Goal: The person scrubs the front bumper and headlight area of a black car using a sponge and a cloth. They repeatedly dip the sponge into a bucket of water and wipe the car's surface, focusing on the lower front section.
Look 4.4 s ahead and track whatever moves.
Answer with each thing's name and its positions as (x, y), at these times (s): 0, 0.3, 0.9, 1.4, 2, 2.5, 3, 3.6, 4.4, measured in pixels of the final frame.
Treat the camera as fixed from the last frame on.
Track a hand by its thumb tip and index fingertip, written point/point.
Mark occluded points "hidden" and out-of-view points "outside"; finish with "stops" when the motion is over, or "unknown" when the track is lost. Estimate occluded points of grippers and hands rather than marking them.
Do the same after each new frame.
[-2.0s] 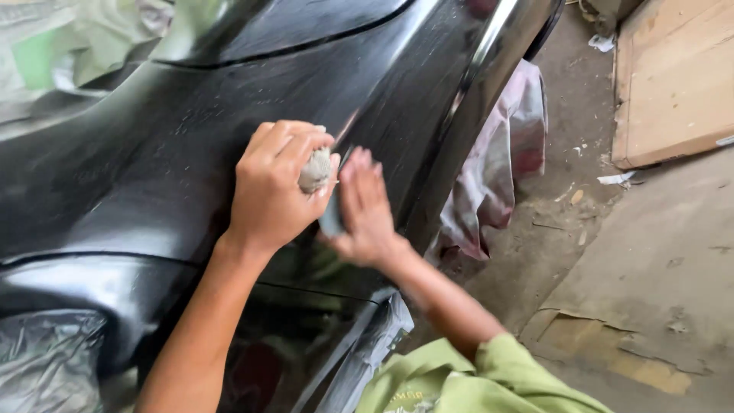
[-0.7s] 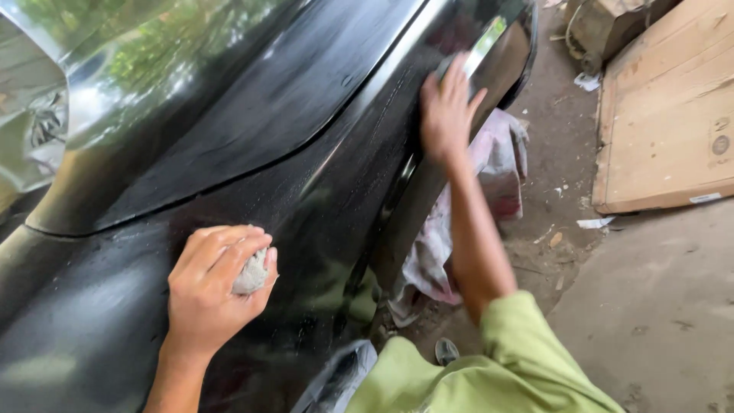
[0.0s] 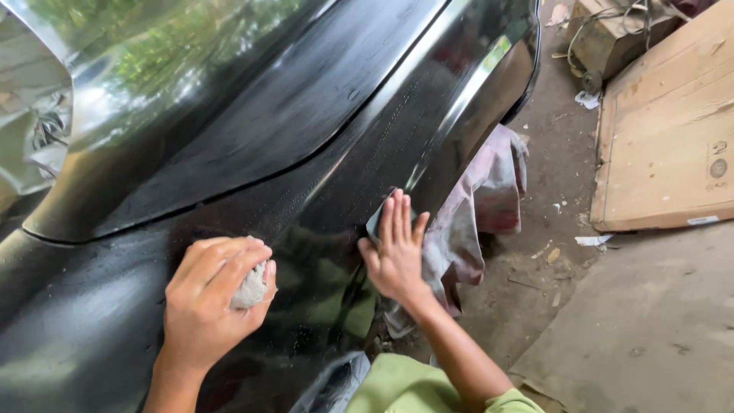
wadded grey-white cloth: (251, 285) (254, 284) (265, 278) (259, 269) (271, 262) (299, 246) (301, 247) (373, 156) (379, 158)
thin grey-blue scrubbing pad: (384, 220) (468, 81) (429, 140) (396, 154) (394, 126) (453, 36) (435, 65) (408, 122) outside
left hand: (269, 263)/(263, 252) (271, 265)/(266, 254) (270, 271)/(266, 256) (269, 267)/(265, 255) (282, 249)/(280, 234) (298, 217)/(300, 209) (300, 218)/(300, 211) (363, 139)/(365, 129) (370, 141)/(369, 133)
right hand: (380, 217)/(411, 176) (442, 98)/(469, 76) (406, 162)/(430, 128) (373, 175)/(406, 145) (373, 150)/(408, 104) (442, 51)/(477, 10) (422, 84)/(448, 35) (410, 126)/(423, 67) (484, 6)/outside

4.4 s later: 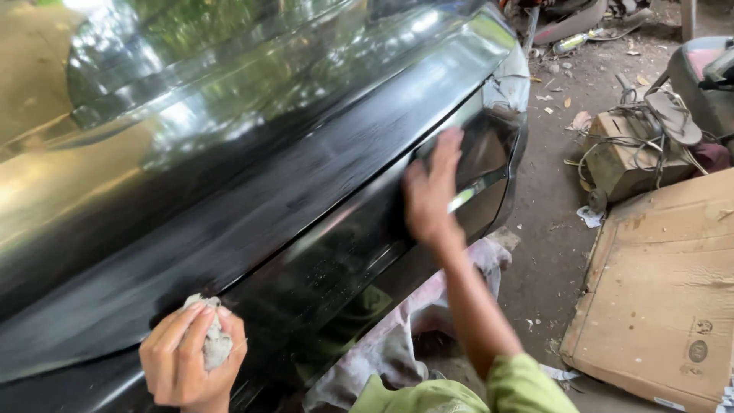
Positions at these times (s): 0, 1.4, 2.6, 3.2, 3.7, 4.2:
wadded grey-white cloth: (213, 336) outside outside (320, 292) (348, 232) (353, 238)
thin grey-blue scrubbing pad: (431, 153) (437, 212) (428, 223) (481, 179) (452, 206) (401, 229)
left hand: (218, 308)/(209, 308) (178, 393)/(162, 397) outside (329, 269)/(330, 265) (352, 214)/(353, 211) (355, 220)/(360, 214)
right hand: (421, 161)/(455, 128) (411, 214)/(446, 193) (404, 237)/(431, 208) (462, 193)/(475, 176) (444, 216)/(466, 187) (397, 232)/(438, 196)

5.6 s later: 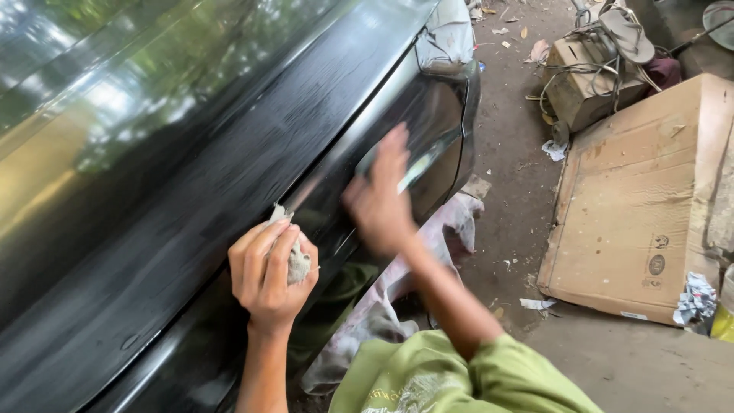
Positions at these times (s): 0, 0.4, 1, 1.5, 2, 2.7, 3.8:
wadded grey-white cloth: (294, 252) (298, 250) (291, 251) (291, 247) (297, 246) (297, 253) (419, 206)
thin grey-blue scrubbing pad: (374, 163) (448, 92) (437, 100) (418, 111) (409, 97) (408, 131) (442, 129)
left hand: (293, 230)/(293, 226) (296, 229)/(297, 223) (290, 227)/(290, 221) (289, 224)/(288, 219) (291, 225)/(292, 220) (295, 228)/(296, 224) (421, 197)/(417, 187)
right hand: (360, 177)/(399, 133) (430, 99)/(455, 78) (427, 115)/(447, 74) (390, 142)/(420, 89) (377, 129)/(414, 75) (392, 143)/(424, 107) (436, 125)/(456, 95)

